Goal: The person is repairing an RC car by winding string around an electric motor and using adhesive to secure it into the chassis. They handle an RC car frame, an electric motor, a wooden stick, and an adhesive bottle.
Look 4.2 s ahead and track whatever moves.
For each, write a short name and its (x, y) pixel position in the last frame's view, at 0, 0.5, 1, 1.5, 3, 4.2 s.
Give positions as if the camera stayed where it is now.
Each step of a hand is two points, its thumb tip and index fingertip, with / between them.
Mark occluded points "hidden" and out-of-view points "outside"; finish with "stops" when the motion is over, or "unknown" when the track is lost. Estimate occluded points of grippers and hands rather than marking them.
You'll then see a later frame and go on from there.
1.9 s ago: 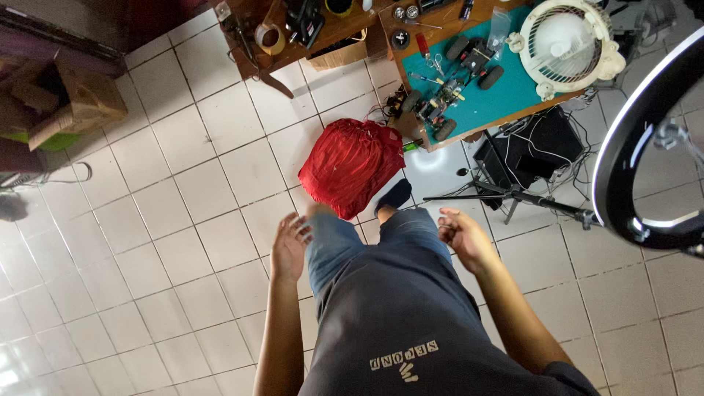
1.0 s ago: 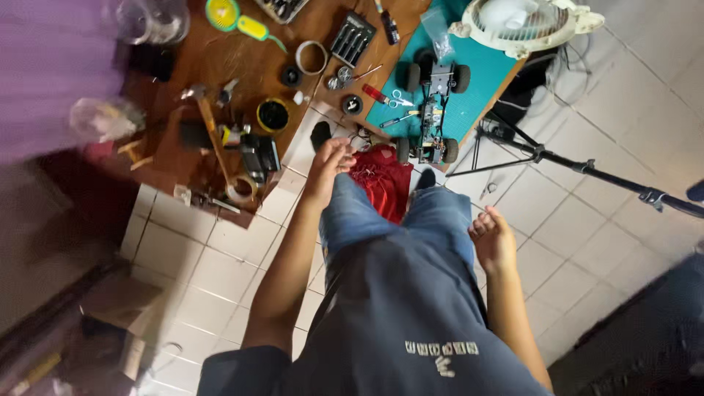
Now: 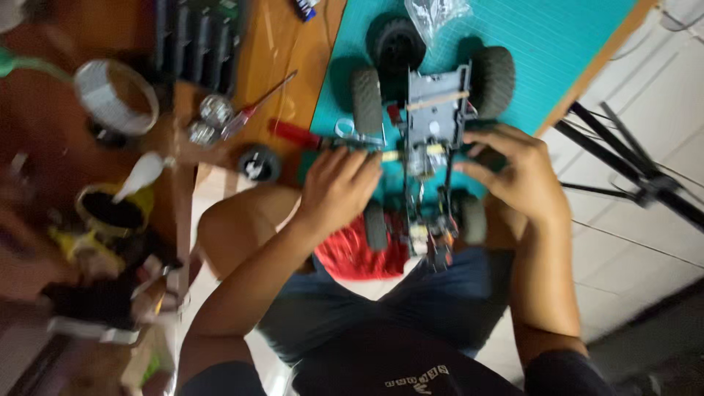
left hand: (378, 174)/(379, 157) (358, 174)/(364, 160) (322, 173)/(315, 171) (363, 248)/(364, 252) (243, 294)/(229, 297) outside
right hand: (461, 165)/(467, 134) (485, 129)/(485, 121) (535, 121)/(533, 127) (521, 129)/(520, 137) (453, 231)/(456, 217) outside

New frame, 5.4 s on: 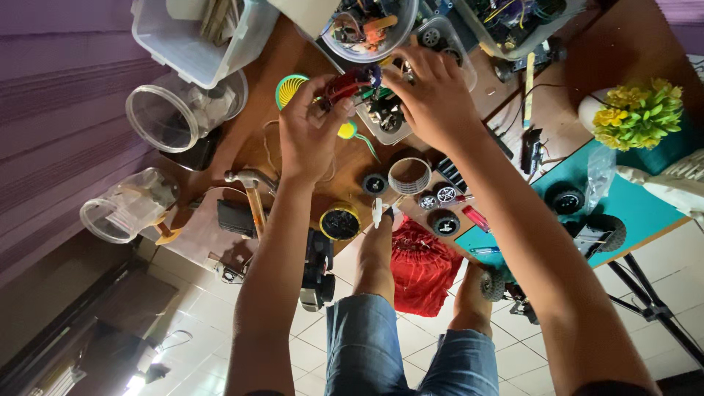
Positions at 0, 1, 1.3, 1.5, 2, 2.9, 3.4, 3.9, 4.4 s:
red toy car part: (350, 85) (324, 83) (316, 83) (314, 78) (321, 74) (354, 68) (361, 65) stops
small green and white part with a wooden stick: hidden (410, 53) (393, 55) (383, 50) hidden hidden hidden hidden hidden
left hand: (349, 103)/(340, 80) (333, 99)/(326, 82) (329, 95)/(323, 79) (326, 93)/(322, 78) (333, 91)/(325, 79) (351, 86)/(341, 84) (351, 85)/(338, 83) (346, 108)/(333, 94) (333, 209)/(325, 197)
right hand: (404, 99)/(388, 77) (431, 54)/(425, 35) (412, 64)/(408, 46) (398, 67)/(398, 43) (397, 86)/(405, 58) (375, 129)/(384, 91) (391, 149)/(383, 139) (460, 141)/(468, 124) (502, 195)/(509, 184)

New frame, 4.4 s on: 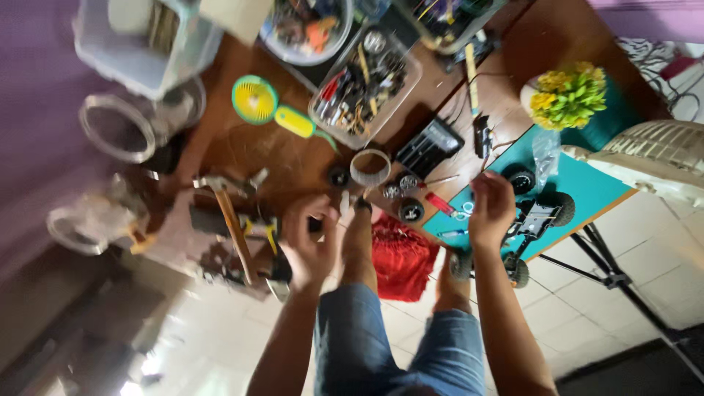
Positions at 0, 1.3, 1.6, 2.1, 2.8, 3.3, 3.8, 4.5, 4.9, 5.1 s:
left hand: (331, 210)/(323, 200) (389, 286)/(383, 277) (388, 290)/(381, 281) (389, 287)/(384, 277) (389, 278)/(385, 271) (389, 279)/(385, 270) (311, 267)/(281, 252) (294, 123)/(275, 109) (275, 36)/(262, 35) (266, 38)/(255, 41)
right hand: (480, 185)/(485, 175) (431, 266)/(428, 252) (434, 268)/(432, 256) (441, 261)/(442, 250) (445, 254)/(446, 244) (449, 252)/(456, 242) (398, 264)/(419, 252) (398, 165)/(413, 139) (391, 161)/(394, 142) (391, 167)/(395, 150)

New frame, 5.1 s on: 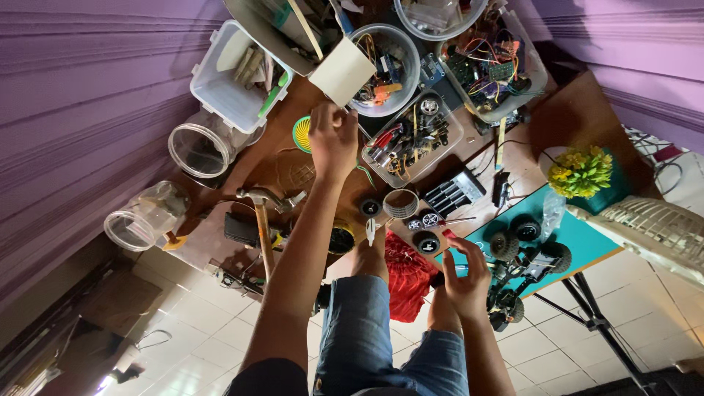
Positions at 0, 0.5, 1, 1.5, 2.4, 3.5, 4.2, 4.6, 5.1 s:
silver geared motor on a wooden stick: (513, 279) (513, 279) (513, 279) (513, 279) (513, 279) (513, 279) (513, 279) (513, 279) (528, 295)
left hand: (354, 113)/(343, 113) (369, 118)/(355, 105) (362, 120)/(352, 105) (369, 147)/(364, 117) (557, 325)/(569, 318) (469, 286)/(472, 284) (484, 280)/(484, 272) (490, 275)/(489, 272) (493, 279)/(493, 276)
right hand: (445, 252)/(453, 239) (437, 259)/(441, 247) (431, 259)/(434, 247) (436, 279)/(439, 266) outside/(545, 393) (536, 300)/(539, 292) (549, 322)/(549, 311) (519, 285)/(523, 274) (514, 291)/(521, 284)

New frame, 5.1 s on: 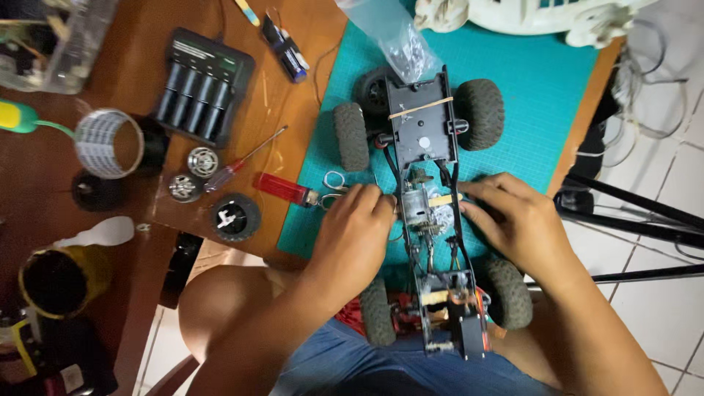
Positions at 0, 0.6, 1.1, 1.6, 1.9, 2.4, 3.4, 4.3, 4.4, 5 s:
silver geared motor on a wooden stick: (419, 205) (419, 223) (420, 227) (421, 229) (420, 236) (414, 234) (414, 232) (405, 239) (405, 240) (408, 236)
left hand: (392, 218)/(389, 213) (388, 219)/(388, 201) (384, 226)/(389, 203) (383, 235)/(386, 213) (381, 237)/(383, 224) (378, 230)/(376, 229) (388, 233)/(381, 238) (387, 235)/(386, 245) (386, 235)/(388, 244) (390, 229)/(385, 239)
right hand: (461, 211)/(461, 189) (464, 224)/(468, 212) (467, 231)/(457, 218) (457, 242)/(452, 220) (462, 230)/(443, 229) (452, 228)/(435, 226) (451, 221)/(432, 226) (440, 226)/(427, 232) (440, 227)/(426, 229) (441, 224)/(434, 238)

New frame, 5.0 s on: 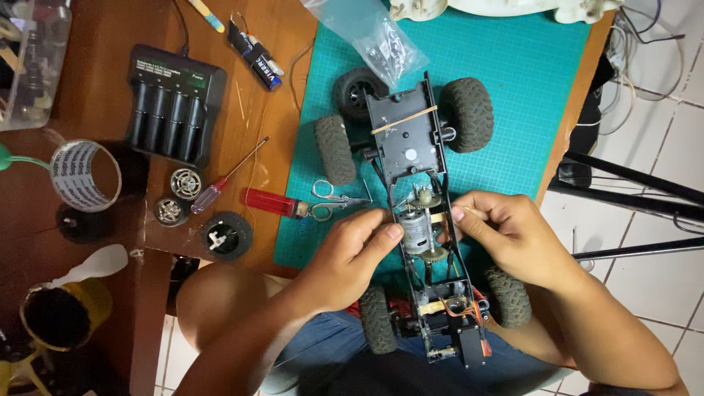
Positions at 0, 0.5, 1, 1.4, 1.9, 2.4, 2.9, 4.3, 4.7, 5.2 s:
silver geared motor on a wooden stick: (419, 229) (420, 229) (423, 230) (423, 231) (425, 231) (424, 231) (418, 238) (406, 231) (404, 229) (411, 227)
left hand: (399, 228)/(395, 237) (402, 230)/(400, 235) (402, 228)/(397, 236) (402, 229)/(396, 239) (403, 228)/(399, 238) (403, 230)/(408, 234) (398, 240)/(404, 244) (386, 237)/(383, 256) (387, 234)/(385, 251) (386, 229)/(381, 252)
right hand: (454, 212)/(447, 227) (456, 214)/(445, 230) (457, 212)/(447, 227) (460, 212)/(451, 234) (454, 237)/(442, 227) (457, 243)/(447, 231) (451, 251)/(444, 239) (443, 218)/(438, 223) (439, 216)/(432, 219) (442, 218)/(437, 214)

